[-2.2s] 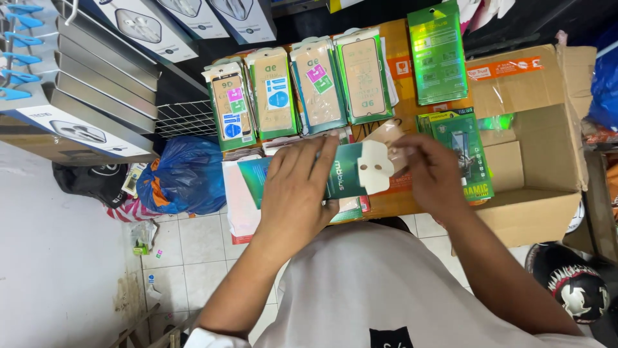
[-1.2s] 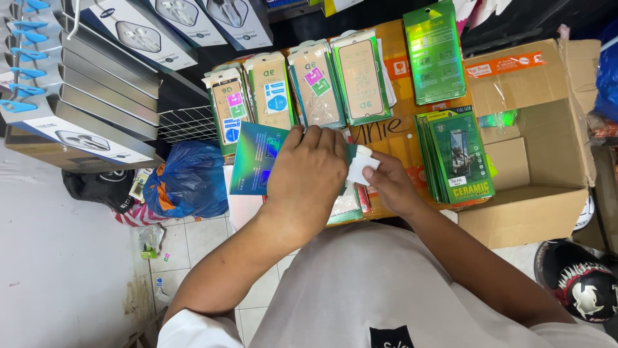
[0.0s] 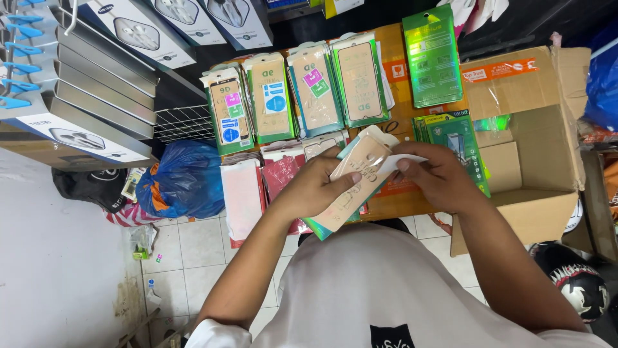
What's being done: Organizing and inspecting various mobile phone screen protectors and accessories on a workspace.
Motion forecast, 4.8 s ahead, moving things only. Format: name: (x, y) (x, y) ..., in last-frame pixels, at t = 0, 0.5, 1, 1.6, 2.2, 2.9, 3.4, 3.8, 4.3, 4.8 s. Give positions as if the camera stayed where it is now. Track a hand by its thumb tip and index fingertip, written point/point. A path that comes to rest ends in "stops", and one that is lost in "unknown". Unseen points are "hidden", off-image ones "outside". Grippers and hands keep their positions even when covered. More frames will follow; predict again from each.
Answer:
teal holographic package sleeve: (351, 182) (356, 182) (358, 184) (358, 187) (360, 186) (369, 181) (371, 179) (367, 175) (367, 168) (370, 155)
beige ceramic 9D screen protector: (351, 181) (352, 185) (355, 189) (356, 190) (357, 188) (366, 184) (369, 181) (369, 178) (368, 169) (373, 164)
blue and white sticker sheet: (404, 162) (439, 139) (413, 140) (398, 147) (386, 160) (382, 164) (383, 164) (382, 162) (375, 149) (386, 159)
left hand: (360, 179)/(359, 179) (353, 185)/(356, 183) (357, 191)/(359, 186) (358, 192)/(360, 185) (358, 189)/(359, 183) (365, 185)/(367, 178) (371, 181)/(371, 173) (374, 179)/(373, 171) (370, 164)/(372, 156) (376, 178)/(369, 160)
right hand: (401, 165)/(390, 157) (447, 167)/(427, 143) (410, 148)/(420, 122) (398, 157)/(399, 124) (396, 158)/(410, 133) (390, 159)/(403, 138) (407, 151)/(404, 138) (411, 149)/(399, 143) (388, 159)/(385, 143) (403, 157)/(404, 157)

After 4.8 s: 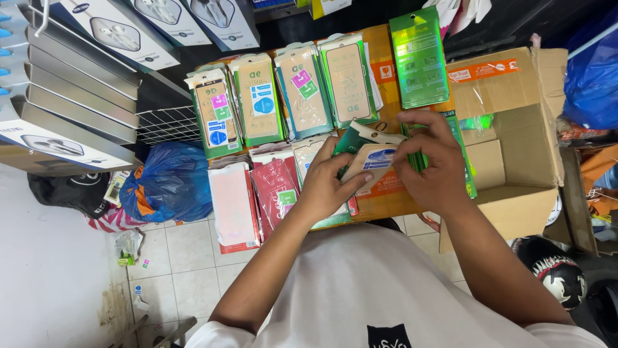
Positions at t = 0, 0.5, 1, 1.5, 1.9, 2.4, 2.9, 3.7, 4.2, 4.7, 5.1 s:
teal holographic package sleeve: (363, 155) (356, 162) (358, 150) (350, 166) (330, 186) (330, 178) stops
beige ceramic 9D screen protector: (367, 164) (354, 156) (350, 155) (345, 159) (324, 181) (323, 174) stops
blue and white sticker sheet: (380, 159) (358, 137) (354, 144) (342, 140) (320, 165) (317, 158) stops
green holographic package sleeve: (448, 158) (448, 158) (448, 158) (448, 158) (448, 158) (448, 158) (448, 158) (448, 158) (445, 160) (402, 174) (342, 181)
left hand: (370, 178)/(362, 160) (360, 161)/(348, 146) (340, 162)/(331, 132) (327, 168)/(317, 142) (307, 188)/(301, 176) (322, 190)/(306, 168) (326, 189)/(309, 167) (329, 192)/(310, 170) (344, 186)/(334, 165) (396, 231)/(360, 149) (344, 217)/(332, 155)
right hand: (396, 157)/(397, 157) (364, 165)/(367, 158) (368, 160)/(365, 148) (363, 164)/(367, 138) (345, 184)/(350, 168) (338, 180)/(350, 162) (341, 177)/(355, 154) (375, 158)/(389, 154) (424, 164)/(452, 145) (409, 200)/(410, 136) (392, 177)/(387, 153)

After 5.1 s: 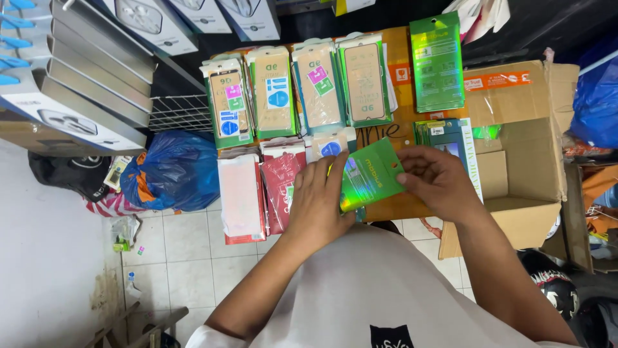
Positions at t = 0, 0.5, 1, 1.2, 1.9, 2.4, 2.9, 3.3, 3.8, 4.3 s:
green holographic package sleeve: (352, 181) (353, 182) (350, 187) (354, 187) (353, 192) (322, 189) (305, 171) (298, 160) (279, 150) (289, 152)
black-edged screen protector with pink-green sticker: hidden hidden hidden hidden hidden (385, 179) (362, 168) (359, 163) (392, 152) (380, 162)
left hand: (350, 217)/(344, 154) (361, 206)/(345, 157) (364, 205)/(347, 158) (360, 202)/(340, 161) (366, 197)/(333, 170) (343, 202)/(356, 161) (325, 173)/(335, 137) (315, 167)/(332, 126) (295, 159)/(308, 132) (287, 167)/(316, 125)
right hand: (401, 180)/(397, 155) (373, 207)/(383, 162) (399, 191)/(407, 188) (410, 195)/(396, 195) (372, 208)/(375, 194) (366, 194)/(361, 183) (369, 173)/(366, 170) (380, 165)/(372, 160) (425, 157)/(419, 147) (412, 163)/(407, 157)

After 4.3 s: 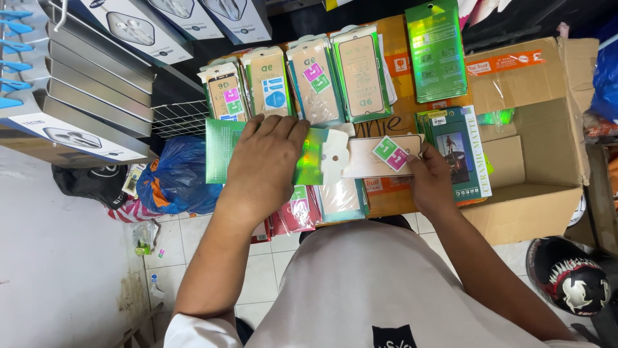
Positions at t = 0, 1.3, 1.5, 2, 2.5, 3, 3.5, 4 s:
green holographic package sleeve: (275, 153) (276, 151) (276, 148) (307, 188) (307, 138) (333, 150) (324, 160) (330, 167)
black-edged screen protector with pink-green sticker: (379, 157) (379, 145) (390, 140) (371, 153) (371, 174) (370, 172) (369, 162) (365, 165)
left hand: (278, 167)/(303, 124) (287, 179)/(302, 120) (282, 180)/(291, 119) (311, 201)/(311, 146) (301, 146)/(306, 118) (345, 164)/(341, 148) (333, 169)/(323, 167) (339, 178)/(336, 175)
right hand: (411, 156)/(406, 150) (402, 149)/(401, 149) (421, 141)/(418, 142) (403, 154)/(402, 155) (407, 165)/(404, 164) (400, 164)/(397, 162) (399, 151)/(398, 151) (398, 162)/(396, 156)

